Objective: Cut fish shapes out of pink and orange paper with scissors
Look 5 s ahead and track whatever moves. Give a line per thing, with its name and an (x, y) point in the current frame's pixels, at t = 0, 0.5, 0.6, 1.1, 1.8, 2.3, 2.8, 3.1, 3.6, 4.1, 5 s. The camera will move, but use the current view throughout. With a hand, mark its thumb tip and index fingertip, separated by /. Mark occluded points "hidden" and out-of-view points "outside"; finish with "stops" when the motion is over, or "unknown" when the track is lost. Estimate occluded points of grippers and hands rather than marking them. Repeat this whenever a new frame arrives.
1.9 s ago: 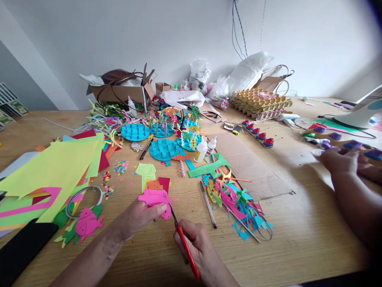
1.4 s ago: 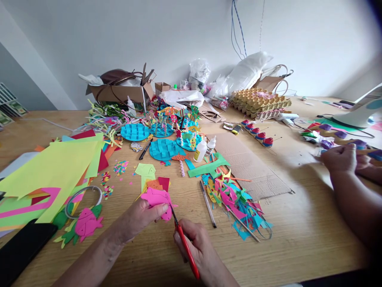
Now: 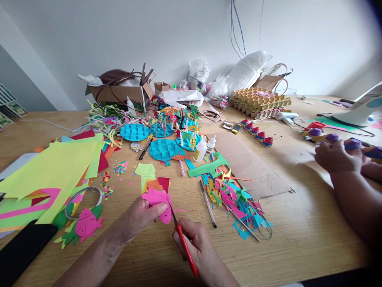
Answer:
pink paper fish: (159, 200) (159, 201) (159, 200) (161, 200) (168, 205) (170, 204) (170, 205) (169, 205) (165, 207) stops
red-handled scissors: (181, 234) (182, 235) (182, 235) (183, 233) (188, 237) (190, 237) (189, 237) (188, 237) (186, 237) stops
left hand: (167, 203)/(165, 220) (168, 204)/(165, 222) (168, 204)/(166, 221) (169, 202)/(168, 217) (175, 202)/(169, 215) (175, 201)/(170, 215) (175, 200)/(170, 214) (175, 201)/(170, 214) (173, 203)/(167, 213) (174, 205)/(168, 218) (171, 209)/(166, 220)
right hand: (172, 231)/(185, 247) (172, 229)/(187, 245) (172, 229)/(186, 245) (172, 231)/(186, 247) (179, 225)/(181, 248) (183, 226)/(181, 245) (181, 226)/(181, 244) (180, 226)/(185, 246) (176, 229)/(181, 250) stops

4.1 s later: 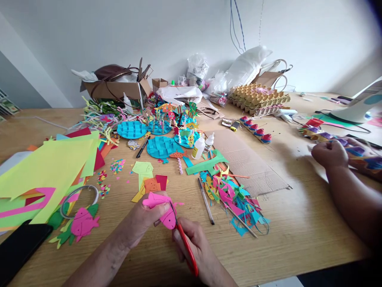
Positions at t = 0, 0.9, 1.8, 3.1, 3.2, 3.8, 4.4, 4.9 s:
pink paper fish: (163, 206) (162, 207) (161, 206) (167, 214) (166, 214) (161, 195) (144, 176) (134, 180)
red-handled scissors: (183, 235) (181, 235) (181, 233) (188, 235) (194, 231) (180, 186) (165, 173) (157, 177)
left hand: (171, 203)/(165, 217) (168, 208)/(163, 219) (169, 207)/(164, 222) (175, 212)/(169, 224) (175, 213)/(168, 222) (160, 195)/(154, 202) (144, 180)/(143, 187) (139, 184)/(142, 183)
right hand: (173, 227)/(179, 248) (173, 230)/(182, 246) (173, 228)/(181, 243) (181, 227)/(182, 248) (188, 224)/(188, 243) (164, 197)/(176, 194) (146, 178)/(157, 178) (138, 179)/(147, 178)

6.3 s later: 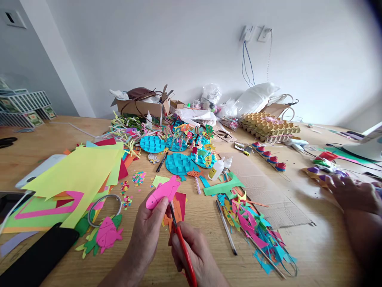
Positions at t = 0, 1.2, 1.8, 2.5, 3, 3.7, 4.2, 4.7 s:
pink paper fish: (164, 192) (170, 194) (172, 196) (177, 200) (180, 203) (184, 205) stops
red-handled scissors: (180, 238) (185, 238) (187, 241) (189, 243) (191, 245) stops
left hand: (166, 197)/(170, 204) (176, 199)/(178, 207) (172, 202)/(176, 208) (172, 199)/(175, 211) (175, 199)/(174, 213) (179, 201)/(176, 215) (182, 200)/(179, 215) (182, 202)/(179, 218)
right hand: (172, 228)/(177, 253) (178, 229)/(181, 251) (179, 235)/(187, 257) (182, 238)/(193, 262) (182, 240)/(193, 265) (184, 239)/(195, 263) stops

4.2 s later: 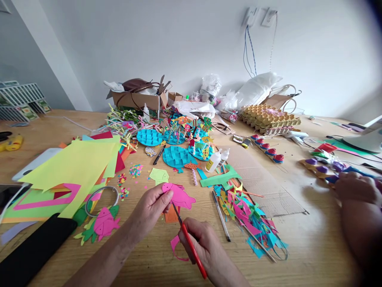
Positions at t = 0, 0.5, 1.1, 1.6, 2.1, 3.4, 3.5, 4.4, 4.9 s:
pink paper fish: (178, 196) (179, 197) (177, 195) (175, 193) (176, 196) (173, 201) (173, 201) (175, 203) (175, 203)
left hand: (175, 190)/(172, 204) (176, 191)/(173, 206) (173, 191)/(168, 197) (178, 199)/(176, 203) (184, 201)/(180, 205) (180, 197)/(175, 206) (180, 197)/(174, 206) (181, 200)/(176, 209) (181, 200)/(176, 209)
right hand: (178, 227)/(188, 249) (178, 228)/(189, 249) (179, 226)/(189, 247) (185, 224)/(186, 245) (186, 227)/(184, 244) (185, 226)/(178, 245) (185, 226)/(179, 246) (187, 226)/(184, 246) (187, 225)/(188, 246)

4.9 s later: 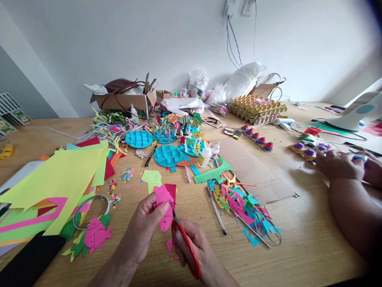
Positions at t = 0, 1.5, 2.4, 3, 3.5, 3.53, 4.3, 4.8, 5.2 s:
pink paper fish: (164, 206) (164, 211) (162, 213) (162, 215) (160, 217) (160, 217) (161, 218) stops
right hand: (176, 227)/(181, 248) (172, 228)/(181, 250) (172, 233)/(181, 250) stops

